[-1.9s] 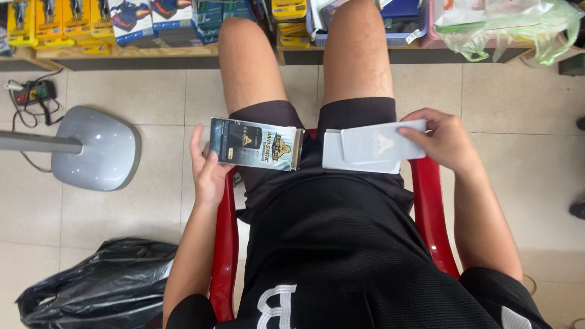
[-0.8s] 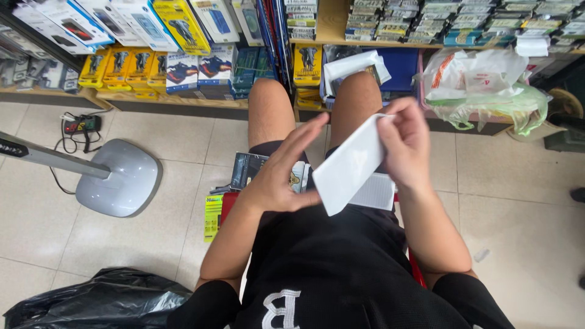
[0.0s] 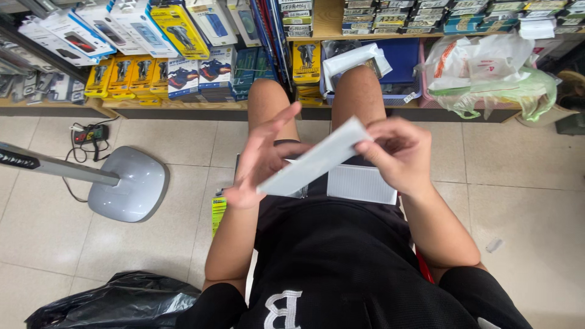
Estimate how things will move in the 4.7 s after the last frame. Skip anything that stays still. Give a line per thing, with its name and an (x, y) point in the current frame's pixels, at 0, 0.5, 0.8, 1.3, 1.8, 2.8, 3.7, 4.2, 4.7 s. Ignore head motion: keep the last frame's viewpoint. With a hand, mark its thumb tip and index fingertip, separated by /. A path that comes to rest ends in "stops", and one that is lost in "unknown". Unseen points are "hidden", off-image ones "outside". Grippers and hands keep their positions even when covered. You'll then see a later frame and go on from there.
white protective sleeve: (314, 160) (316, 186) (318, 181) (320, 159) (293, 149) (328, 170) (338, 164) (325, 155) (372, 142)
black screen protector with gold logo: hidden (333, 192) (335, 180) (359, 172) (318, 145) (367, 145) (384, 138) hidden hidden
left hand: (225, 194)/(278, 125) (324, 212)/(340, 173) (328, 205)/(343, 173) (310, 159)/(343, 144) (290, 137)/(333, 146) (329, 167)/(338, 160) (334, 165)/(332, 158) (325, 155)/(323, 148) (295, 205)/(308, 156)
right hand: (356, 144)/(361, 134) (340, 189)/(336, 181) (344, 181)/(340, 172) (392, 127)/(392, 122) (334, 186)/(323, 158) (397, 124)/(399, 120) (420, 123)/(443, 111) (339, 163)/(339, 137) (386, 135)/(397, 127)

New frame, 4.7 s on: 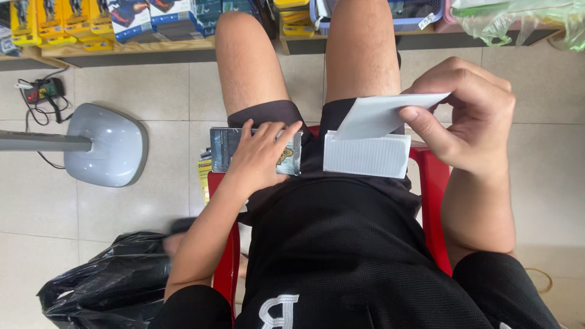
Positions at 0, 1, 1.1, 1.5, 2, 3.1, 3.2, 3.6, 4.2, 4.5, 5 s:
printed screen protector box: (256, 151) (290, 160) (292, 160) (285, 158) (282, 159) (273, 151) (271, 154) (255, 172) stops
white protective sleeve: (384, 115) (380, 152) (383, 150) (380, 152) (374, 156) hidden hidden hidden hidden hidden hidden
white protective sleeve: (366, 154) hidden hidden hidden hidden (367, 150) (372, 139) (328, 191) (333, 177) (342, 183) (344, 162)
plain dark screen protector: hidden hidden hidden hidden hidden hidden hidden hidden (360, 168) (371, 164) (390, 155)
left hand: (288, 177)/(299, 120) (321, 184)/(305, 142) (321, 184)/(309, 142) (320, 178)/(306, 132) (320, 179)/(300, 120) (316, 168)/(298, 103) (316, 163)/(297, 105) (353, 202)/(384, 167) (338, 212)/(368, 157) (340, 217)/(370, 168) (340, 195)/(364, 161)
right hand: (404, 105)/(421, 95) (400, 166)/(442, 152) (399, 165)/(445, 147) (401, 169)/(441, 159) (396, 175)/(434, 158) (366, 158)/(372, 128) (373, 148)/(382, 124) (364, 183)/(350, 177) (365, 172)/(374, 155) (373, 193)/(374, 175) (429, 146)/(445, 137)

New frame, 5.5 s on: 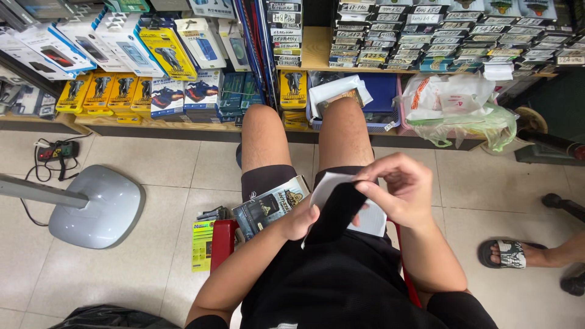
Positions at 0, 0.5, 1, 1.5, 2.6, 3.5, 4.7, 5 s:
white protective sleeve: (324, 192) (285, 160) (274, 160) (274, 163) (330, 173) (332, 189) (347, 169) (346, 181)
plain dark screen protector: (335, 215) (307, 181) (299, 181) (303, 184) (421, 164) (413, 179) hidden hidden
left hand: (317, 206)/(353, 188) (279, 166)/(322, 164) (271, 164)/(316, 152) (274, 178)/(310, 168) (313, 186)/(314, 182) (321, 194)/(320, 188) (310, 207)/(306, 174) (296, 221)/(297, 185)
right hand: (364, 185)/(373, 174) (329, 222)/(324, 182) (312, 272)/(282, 231) (330, 254)/(290, 215) (490, 156)/(484, 151) (484, 171)/(475, 163) (357, 171)/(361, 161) (370, 176)/(375, 171)

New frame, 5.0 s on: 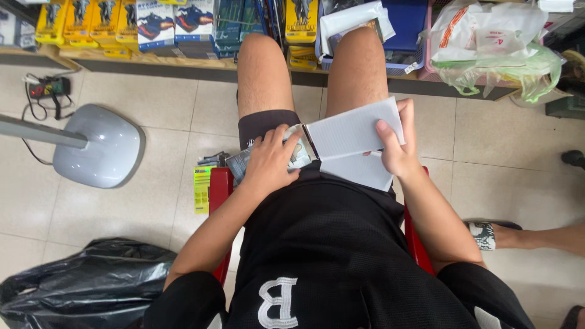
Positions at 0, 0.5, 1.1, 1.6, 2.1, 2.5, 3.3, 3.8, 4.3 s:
printed screen protector box: (271, 157) (290, 150) (288, 152) (299, 162) (299, 154) (300, 150) (248, 179) stops
white protective sleeve: (355, 130) (349, 161) (351, 158) (335, 163) hidden hidden hidden hidden hidden
white protective sleeve: (358, 170) (358, 170) (358, 170) (358, 170) (358, 170) (358, 170) (365, 153) (333, 218) (325, 189)
left hand: (298, 171)/(300, 132) (309, 167)/(293, 124) (305, 166)/(296, 125) (316, 184)/(314, 132) (316, 186)/(301, 121) (312, 177)/(306, 123) (319, 175)/(331, 155) (322, 164)/(339, 117) (330, 180)/(342, 136)
right hand: (383, 126)/(389, 120) (379, 189)/(401, 182) (385, 161)/(399, 152) (330, 186)/(337, 143) (335, 203)/(322, 162) (345, 159)/(344, 134) (372, 142)/(369, 129) (381, 147)/(375, 127) (353, 182)/(349, 157)

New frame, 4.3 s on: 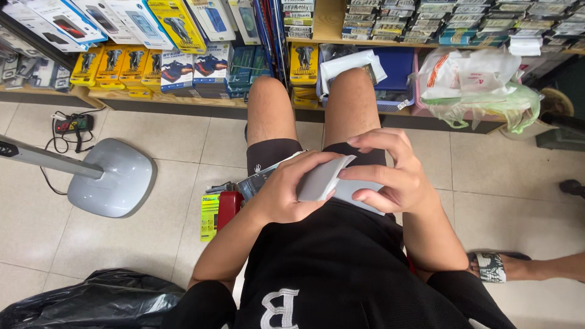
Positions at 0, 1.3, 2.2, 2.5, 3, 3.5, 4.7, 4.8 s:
white protective sleeve: (322, 179) (317, 155) (266, 140) (283, 142) (310, 150) (316, 159) (314, 162) (320, 162)
black screen protector with gold logo: hidden (334, 173) (300, 155) (312, 161) (333, 180) (410, 139) (376, 139) (369, 139)
left hand: (330, 196)/(340, 156) (308, 158)/(354, 163) (272, 145)/(307, 137) (282, 159)/(315, 150) (312, 162)/(353, 182) (323, 161)/(328, 156) (319, 160)/(321, 150) (321, 162)/(323, 153)
right hand: (350, 195)/(346, 173) (359, 133)/(360, 125) (324, 223)/(286, 192) (337, 188)/(297, 163) (361, 149)/(340, 118) (477, 124)/(481, 122) (411, 126)/(423, 120) (404, 124)/(417, 119)

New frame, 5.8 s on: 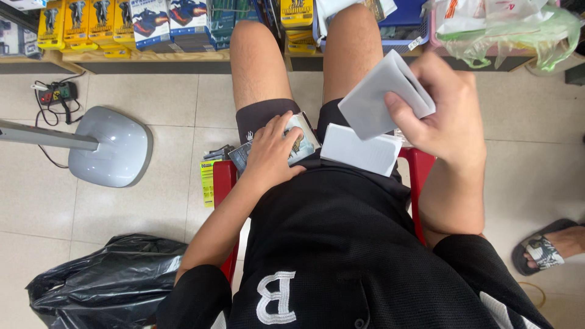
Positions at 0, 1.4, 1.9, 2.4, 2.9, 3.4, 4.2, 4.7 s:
printed screen protector box: (274, 146) (276, 155) (270, 143) (279, 148) (285, 140) (287, 139) (272, 142) (258, 144)
white protective sleeve: (384, 96) (321, 136) (315, 133) (305, 137) hidden hidden hidden hidden
white protective sleeve: (359, 150) (359, 150) (359, 150) (359, 150) (359, 150) (358, 149) (284, 135) (300, 167)
left hand: (304, 167)/(301, 133) (303, 168)/(279, 136) (299, 159)/(269, 106) (310, 165)/(282, 111) (312, 165)/(280, 105) (313, 157)/(295, 103) (324, 158)/(295, 92) (321, 198)/(336, 138)
right hand: (389, 95)/(405, 92) (335, 140)/(353, 132) (327, 135)/(344, 127) (299, 156)/(318, 132) (320, 155)/(318, 128) (346, 140)/(346, 122) (323, 113)/(327, 79) (323, 178)/(320, 150)

